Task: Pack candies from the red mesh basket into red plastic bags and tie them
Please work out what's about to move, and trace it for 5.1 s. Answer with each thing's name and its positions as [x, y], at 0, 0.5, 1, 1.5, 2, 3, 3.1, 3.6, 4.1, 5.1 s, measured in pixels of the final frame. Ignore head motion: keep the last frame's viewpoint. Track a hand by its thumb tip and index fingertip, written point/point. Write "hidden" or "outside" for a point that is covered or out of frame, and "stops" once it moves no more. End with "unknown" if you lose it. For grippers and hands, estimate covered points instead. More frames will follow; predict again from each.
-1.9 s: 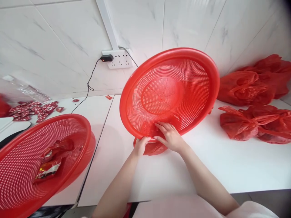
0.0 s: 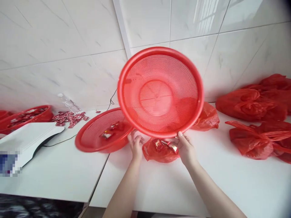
red mesh basket: [159, 94] [72, 152] [70, 159] [69, 163] stops
red mesh basket: [105, 131] [132, 111] [125, 116] stops
red plastic bag: [161, 150] [161, 150] [161, 150] [161, 150] [167, 145] [181, 155] [180, 155] [179, 159] [169, 146] [182, 153]
left hand: [139, 135]/[135, 130] [147, 149]/[146, 145] [142, 136]/[139, 130] [141, 135]/[140, 132] [147, 148]/[146, 152] [177, 127]/[168, 135] [175, 127]/[168, 134] [176, 124]/[171, 133] [163, 116]/[171, 115] [171, 125]/[176, 133]
right hand: [178, 132]/[174, 134] [133, 154]/[128, 157] unknown

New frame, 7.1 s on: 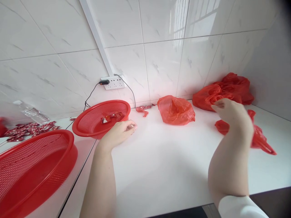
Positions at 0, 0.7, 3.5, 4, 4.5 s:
red plastic bag: [176, 110] [175, 116] [152, 141] [150, 142] [149, 148]
left hand: [136, 128]/[136, 130] [142, 130]/[141, 131] unknown
right hand: [213, 106]/[212, 105] [176, 120]/[176, 119] [164, 135]/[165, 135] [156, 132]/[156, 137] [169, 141]/[165, 138]

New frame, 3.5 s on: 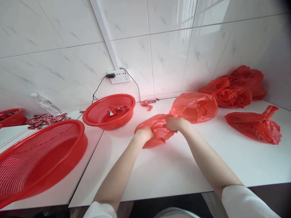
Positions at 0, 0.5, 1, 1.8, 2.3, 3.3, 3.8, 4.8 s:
red mesh basket: [110, 111] [110, 111] [110, 111] [110, 111] [110, 111] [123, 109] [142, 100] [136, 100]
red plastic bag: [156, 130] [153, 130] [153, 136] [153, 138] [151, 141] [147, 143] [156, 147] [156, 147]
gold and red candy packets: hidden hidden hidden hidden hidden hidden [151, 115] [159, 129]
right hand: [168, 127]/[169, 127] [160, 123]/[160, 127] [172, 133]/[168, 129] [155, 130]/[152, 125] [158, 128]/[161, 133] [161, 129]/[158, 129] [158, 131]/[155, 124] [158, 126]/[158, 132]

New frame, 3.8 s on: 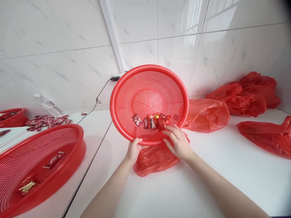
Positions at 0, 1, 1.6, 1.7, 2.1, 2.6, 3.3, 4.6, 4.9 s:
red mesh basket: [149, 105] [142, 104] [147, 107] [147, 108] [147, 107] [148, 107] [147, 107] [151, 108] [145, 109]
gold and red candy packets: [157, 122] [167, 138] [165, 137] [165, 138] [168, 133] [167, 136] [165, 153] stops
small red candy packet: hidden [159, 125] [159, 125] [159, 125] [159, 125] [159, 125] [159, 125] [161, 142] [163, 154]
left hand: [143, 139]/[146, 133] [138, 136]/[139, 132] [140, 137]/[142, 133] [140, 137]/[143, 133] [140, 137]/[143, 134] [140, 138]/[143, 134] [140, 137]/[142, 132] [143, 137]/[143, 135] [141, 136]/[142, 135]
right hand: [166, 140]/[162, 132] [166, 134]/[165, 141] [164, 142]/[165, 145] [163, 143]/[164, 146] [164, 140]/[164, 140] [163, 142]/[162, 140] [165, 143]/[165, 143] [167, 139]/[165, 141] [169, 134]/[166, 136]

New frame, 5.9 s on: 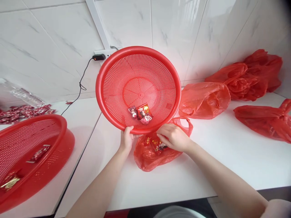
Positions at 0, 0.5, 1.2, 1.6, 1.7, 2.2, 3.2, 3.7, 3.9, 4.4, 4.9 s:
red mesh basket: [138, 91] [153, 88] [179, 88] [158, 87] [151, 88] [140, 88] [128, 83] [128, 87] [140, 88] [148, 92] [145, 91]
red and yellow candy packet: [143, 111] [143, 111] [161, 120] [159, 130] [157, 131] [163, 137] [160, 142] [161, 142] hidden hidden hidden
dark red candy packet: hidden hidden hidden [134, 121] [134, 121] [134, 121] [134, 121] [134, 121] [134, 121] [164, 128] [160, 141]
left hand: [134, 126]/[135, 123] [139, 129]/[140, 123] [145, 133]/[146, 128] [139, 129]/[139, 122] [137, 128]/[137, 123] [131, 125]/[132, 122] [125, 124]/[124, 118] [125, 123]/[126, 119] [134, 127]/[135, 123] [137, 128]/[139, 125] [137, 127]/[139, 123]
right hand: [159, 136]/[158, 137] [157, 139]/[152, 128] [158, 133]/[159, 114] [157, 143]/[152, 126] [159, 136]/[152, 127] [162, 128]/[160, 129] [164, 136]/[163, 135] unknown

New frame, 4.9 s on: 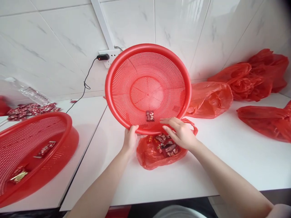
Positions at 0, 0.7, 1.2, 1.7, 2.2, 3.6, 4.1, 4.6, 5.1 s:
red mesh basket: [32, 156] [32, 156] [32, 156] [32, 156] outside [122, 101] stops
red mesh basket: [148, 90] [144, 91] [146, 87] [192, 84] [199, 79] outside outside [4, 171] [4, 171]
red plastic bag: [162, 149] [162, 149] [162, 149] [162, 149] [162, 149] [162, 149] [162, 149] [162, 149] [175, 145]
maroon and white candy packet: [150, 116] [163, 129] [172, 154] [172, 154] [172, 154] [172, 154] [172, 154] [172, 154] hidden
left hand: [139, 125]/[141, 122] [136, 124]/[138, 121] [131, 121]/[134, 119] [82, 123]/[76, 122] [84, 126]/[73, 125] [122, 117]/[126, 116] [121, 118]/[125, 118] [139, 142]/[135, 142] [140, 141]/[139, 147]
right hand: [165, 128]/[160, 123] [165, 128]/[158, 124] [172, 114]/[167, 118] [180, 113]/[174, 116] [182, 114]/[176, 112] [81, 156]/[72, 173] [60, 163]/[50, 168] [157, 128]/[151, 125] [192, 104]/[193, 83]

